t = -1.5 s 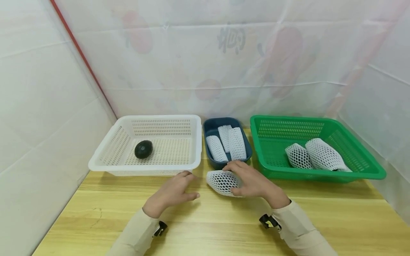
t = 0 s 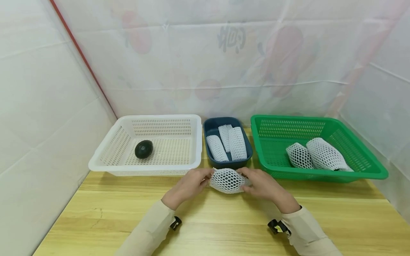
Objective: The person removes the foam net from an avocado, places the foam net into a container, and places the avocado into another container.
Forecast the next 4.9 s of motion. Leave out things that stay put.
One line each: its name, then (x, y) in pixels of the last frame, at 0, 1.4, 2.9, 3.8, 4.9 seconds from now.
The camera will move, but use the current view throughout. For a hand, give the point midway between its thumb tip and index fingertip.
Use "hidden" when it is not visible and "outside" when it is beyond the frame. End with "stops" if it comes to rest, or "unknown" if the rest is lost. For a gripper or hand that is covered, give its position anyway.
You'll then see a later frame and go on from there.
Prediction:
dark green avocado: (227, 181) (224, 181) (218, 182) (217, 185) (214, 185)
left hand: (214, 180) (220, 186) (216, 184) (219, 185) (219, 187)
right hand: (243, 182) (244, 180) (251, 182) (238, 186) (241, 185)

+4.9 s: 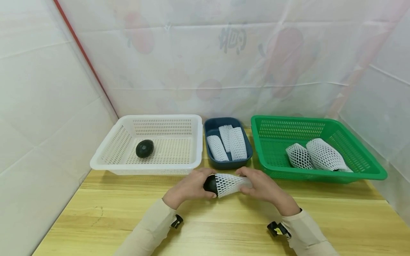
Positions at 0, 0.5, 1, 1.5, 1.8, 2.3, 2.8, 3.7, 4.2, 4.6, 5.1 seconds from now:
dark green avocado: (215, 184) (216, 185) (212, 185) (207, 187) (206, 189) (200, 189) (194, 189) (187, 189) (186, 189) (184, 188) (183, 183)
white foam net: (231, 184) (227, 186) (232, 186) (238, 185) (237, 181) (236, 164) (236, 150) (233, 142) stops
left hand: (219, 187) (222, 188) (218, 189) (213, 190) (212, 191) (206, 192) (200, 192) (192, 191) (192, 192) (191, 190) (189, 184)
right hand: (241, 184) (233, 186) (239, 184) (247, 184) (245, 181) (244, 162) (244, 142) (243, 132) (242, 139) (240, 150) (234, 156)

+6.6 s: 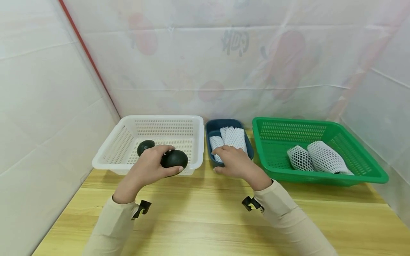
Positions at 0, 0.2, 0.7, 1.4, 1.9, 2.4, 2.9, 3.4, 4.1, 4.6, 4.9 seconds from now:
dark green avocado: (174, 160) (173, 155) (168, 150) (149, 144) stops
left hand: (180, 161) (178, 155) (172, 151) (164, 148) (169, 153) (181, 155) (194, 159) (204, 163) (213, 167) (220, 168) (225, 172)
right hand: (215, 163) (213, 164) (205, 165) (196, 170) (198, 171) (211, 164) (228, 159) (240, 160) (253, 161) (266, 162) (274, 160)

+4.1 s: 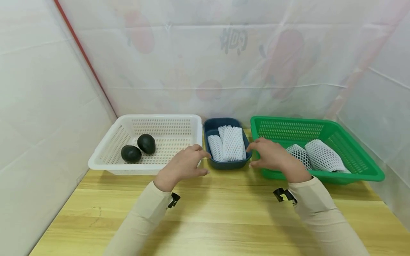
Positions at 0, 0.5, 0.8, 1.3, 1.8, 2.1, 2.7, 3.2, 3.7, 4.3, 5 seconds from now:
dark green avocado: (324, 156) (324, 156) (324, 156) (324, 156) (324, 156) (324, 156) (324, 156) (322, 156) (321, 156) (323, 148) (314, 149)
white foam net: (322, 155) (322, 155) (322, 155) (322, 155) (322, 155) (322, 155) (322, 155) (317, 152) (317, 152) (320, 145) (312, 145)
left hand: (212, 166) (219, 168) (224, 171) (232, 176) (238, 179) (242, 180) (251, 185) (259, 190) (258, 195) (258, 185) (252, 184)
right hand: (252, 160) (265, 161) (272, 159) (284, 157) (297, 154) (303, 154) (315, 148) (316, 151) (319, 154) (322, 145) (315, 147)

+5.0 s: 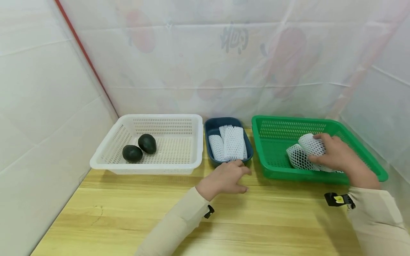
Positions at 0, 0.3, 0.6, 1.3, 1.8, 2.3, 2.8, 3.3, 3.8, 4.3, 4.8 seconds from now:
dark green avocado: (316, 149) (313, 150) (307, 150) (293, 156) (284, 159) (272, 162) (259, 166) (248, 172) (240, 177) (232, 181) (232, 181)
white foam net: (313, 146) (310, 148) (306, 148) (292, 154) (282, 157) (269, 160) (254, 163) (244, 170) (236, 176) (229, 180) (228, 180)
left hand: (253, 184) (248, 184) (241, 183) (229, 182) (225, 182) (220, 184) (215, 185) (209, 187) (205, 188) (200, 188) (197, 188)
right hand: (317, 147) (314, 148) (309, 149) (294, 155) (284, 160) (271, 163) (260, 168) (249, 175) (240, 182) (234, 185) (233, 186)

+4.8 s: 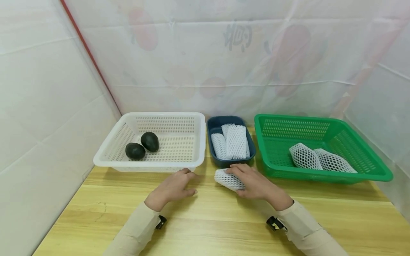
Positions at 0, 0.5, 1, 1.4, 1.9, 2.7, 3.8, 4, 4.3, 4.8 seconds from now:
white foam net: (231, 179) (233, 178) (235, 178) (236, 178) (237, 178) (238, 179) stops
left hand: (199, 187) (198, 187) (208, 185) (214, 180) (216, 180) (221, 180) stops
right hand: (235, 184) (241, 180) (245, 182) (249, 181) (255, 181) (256, 181) (258, 183) (262, 184) stops

